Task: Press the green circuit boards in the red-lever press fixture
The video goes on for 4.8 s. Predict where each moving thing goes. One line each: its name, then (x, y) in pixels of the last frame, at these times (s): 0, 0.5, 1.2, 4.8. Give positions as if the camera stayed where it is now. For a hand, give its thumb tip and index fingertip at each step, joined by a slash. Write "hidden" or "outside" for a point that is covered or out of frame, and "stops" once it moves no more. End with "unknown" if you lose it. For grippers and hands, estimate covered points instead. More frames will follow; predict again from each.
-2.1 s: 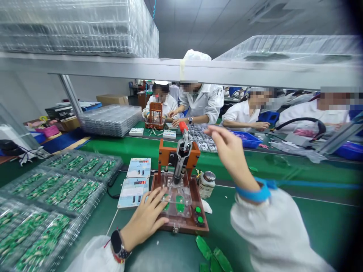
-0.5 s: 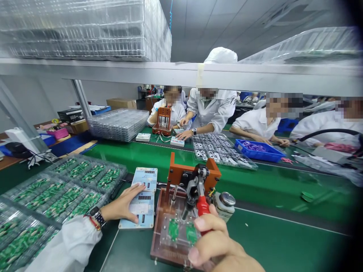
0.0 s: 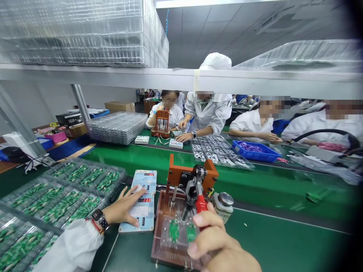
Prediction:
left hand: (141, 226)/(147, 190) (141, 230)/(144, 188) (139, 231)/(146, 194) outside

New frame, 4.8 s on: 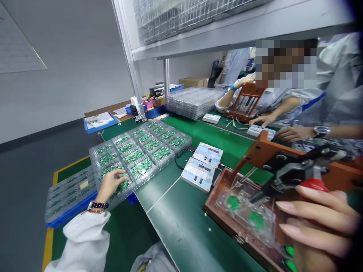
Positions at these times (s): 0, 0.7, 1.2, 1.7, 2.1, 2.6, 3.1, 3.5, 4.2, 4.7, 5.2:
red-handled press lever: hidden hidden (316, 190) (323, 192) (331, 218) (352, 117) stops
green circuit board: (256, 221) (256, 221) (256, 221) (256, 221) (256, 221) (256, 221) (257, 223) (255, 217) (358, 250) outside outside
green circuit board: hidden (121, 183) (147, 197) (226, 255) (211, 239) (214, 237) (215, 251) (211, 246) (216, 249) (213, 239) (213, 238)
green circuit board: hidden hidden hidden hidden (214, 253) (215, 255) (215, 255) (215, 255) (215, 255) (215, 255) (213, 261)
left hand: (128, 177)/(125, 175) (126, 180)/(123, 184) (156, 191)/(152, 200) (233, 237)/(229, 252) (218, 217)/(213, 234) (234, 235)/(225, 241) (208, 259)/(222, 245) (204, 246)/(217, 241) (202, 241)/(206, 250) (199, 238)/(218, 240) (215, 249)/(226, 234)

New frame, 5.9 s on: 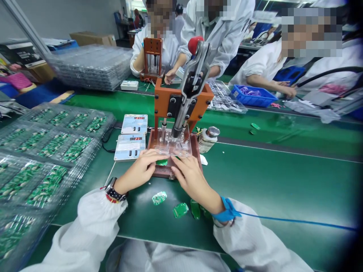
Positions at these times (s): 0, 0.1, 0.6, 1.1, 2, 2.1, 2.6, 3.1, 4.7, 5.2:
red-handled press lever: (195, 45) (195, 45) (195, 45) (195, 45) (195, 45) (195, 45) (193, 41) (228, 34) (187, 127) (187, 127)
left hand: (155, 160)/(170, 158) (156, 159)/(167, 157) (166, 167)/(168, 161) (162, 164)/(166, 157) (161, 160)/(164, 152) (160, 159)/(164, 154) (160, 161)/(165, 143) (152, 159)/(148, 133) unknown
right hand: (176, 165)/(168, 157) (176, 166)/(170, 158) (177, 163)/(173, 158) (189, 158)/(182, 153) (206, 136)/(198, 133) (214, 124)/(206, 121) (183, 11)/(176, 32) unknown

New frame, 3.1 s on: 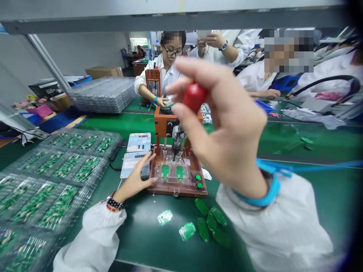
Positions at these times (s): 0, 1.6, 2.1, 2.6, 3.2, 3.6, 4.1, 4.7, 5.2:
red-handled press lever: (194, 98) (183, 147) stops
green circuit board: (164, 218) (164, 218) (164, 218) (164, 218) (164, 218) (164, 218) (166, 230) (168, 229) (170, 226)
green circuit board: (187, 230) (187, 230) (187, 230) (187, 230) (182, 219) (178, 223) (174, 228) (176, 228) (176, 226)

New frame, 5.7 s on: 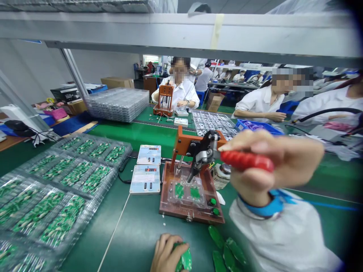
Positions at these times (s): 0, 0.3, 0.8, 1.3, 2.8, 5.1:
red-handled press lever: (247, 161) (210, 111) (210, 109) (210, 109) (210, 109) (206, 161)
green circuit board: (179, 190) (179, 190) (179, 190) (179, 191) (264, 171) (264, 171)
green circuit board: (195, 193) (195, 193) (196, 195) hidden (271, 166) (271, 166)
green circuit board: (179, 259) (177, 258) (177, 259) (163, 212) (178, 193) (179, 191)
green circuit board: (187, 259) (185, 256) (185, 257) (170, 209) (192, 196) hidden
left hand: outside/(187, 247) (183, 266)/(186, 250) (182, 268)/(187, 254) (169, 218)/(171, 213) (184, 198)/(184, 183) (156, 186)/(156, 161)
right hand: (237, 158)/(238, 148) (219, 104)/(224, 104) (194, 201)/(191, 194) (179, 199)/(173, 190) (194, 203)/(191, 191) (207, 187)/(201, 206)

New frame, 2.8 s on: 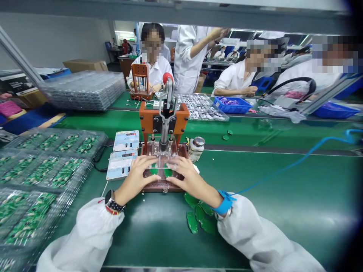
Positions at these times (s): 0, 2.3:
red-handled press lever: (168, 79) (164, 133)
left hand: (159, 174)/(159, 161) (133, 169)/(132, 145)
right hand: (167, 177)/(165, 167) (154, 155)/(144, 173)

